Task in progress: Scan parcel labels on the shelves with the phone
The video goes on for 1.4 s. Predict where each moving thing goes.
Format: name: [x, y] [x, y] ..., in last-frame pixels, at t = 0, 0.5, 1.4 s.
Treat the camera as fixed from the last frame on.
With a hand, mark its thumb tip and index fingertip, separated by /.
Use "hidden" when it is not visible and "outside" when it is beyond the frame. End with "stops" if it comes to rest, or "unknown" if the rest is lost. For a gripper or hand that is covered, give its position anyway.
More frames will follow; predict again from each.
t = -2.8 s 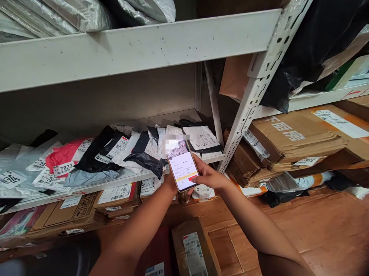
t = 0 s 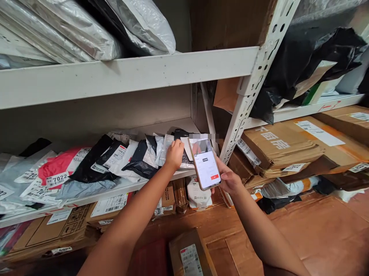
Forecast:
smartphone: [205, 163] [220, 156] [204, 161]
flat black mailer: [181, 136] [179, 142] [193, 140]
left hand: [180, 152]/[184, 151] [191, 155]/[190, 152] [195, 161]/[198, 156]
right hand: [220, 179]/[205, 153] [233, 172]/[220, 148] [214, 156]/[203, 154]

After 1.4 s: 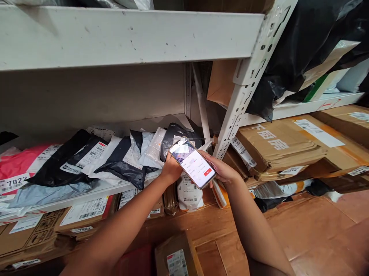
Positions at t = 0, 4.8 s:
smartphone: [193, 163] [208, 159]
flat black mailer: [176, 138] [168, 136]
right hand: [203, 156]/[192, 154] [220, 181]/[209, 150]

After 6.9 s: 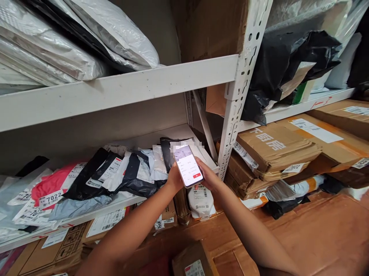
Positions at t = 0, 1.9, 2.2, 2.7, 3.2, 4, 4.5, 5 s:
smartphone: [187, 165] [196, 169] [218, 160] [184, 186] [180, 192] [174, 200] [172, 202] [191, 260]
right hand: [194, 160]/[187, 158] [205, 188]/[197, 162] [224, 179]/[218, 153] [197, 204]/[184, 174] unknown

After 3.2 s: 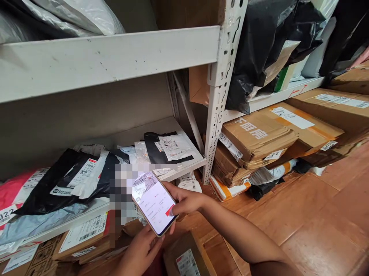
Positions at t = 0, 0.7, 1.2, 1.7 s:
smartphone: [162, 192] [155, 203] [153, 204] [181, 254]
left hand: [163, 236]/[169, 224] [163, 236]/[170, 223] [163, 238]/[169, 226] [146, 242]/[151, 234]

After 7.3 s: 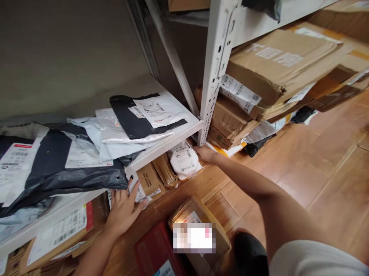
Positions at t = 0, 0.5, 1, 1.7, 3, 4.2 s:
smartphone: [194, 237] [194, 237] [198, 237] outside [175, 256] [180, 249]
small white labelled packet: hidden [168, 202] [144, 218] [143, 214] [145, 211] hidden
left hand: [144, 199]/[138, 180] [175, 202]/[172, 194] [151, 224]/[152, 202] [152, 223]/[154, 201] [155, 216]/[159, 206] unknown
right hand: [192, 149]/[195, 152] [194, 223]/[192, 216] [215, 259]/[194, 222] outside/[162, 259] outside/[168, 232] outside/[172, 231]

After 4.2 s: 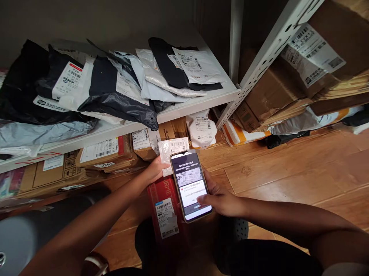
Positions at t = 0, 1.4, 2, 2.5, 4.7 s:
smartphone: [191, 186] [301, 151] [270, 155] hidden hidden
small white labelled packet: hidden [244, 65] [237, 22] outside hidden
right hand: [198, 201]/[189, 170] [335, 185]/[254, 121] [279, 177]/[245, 135] unknown

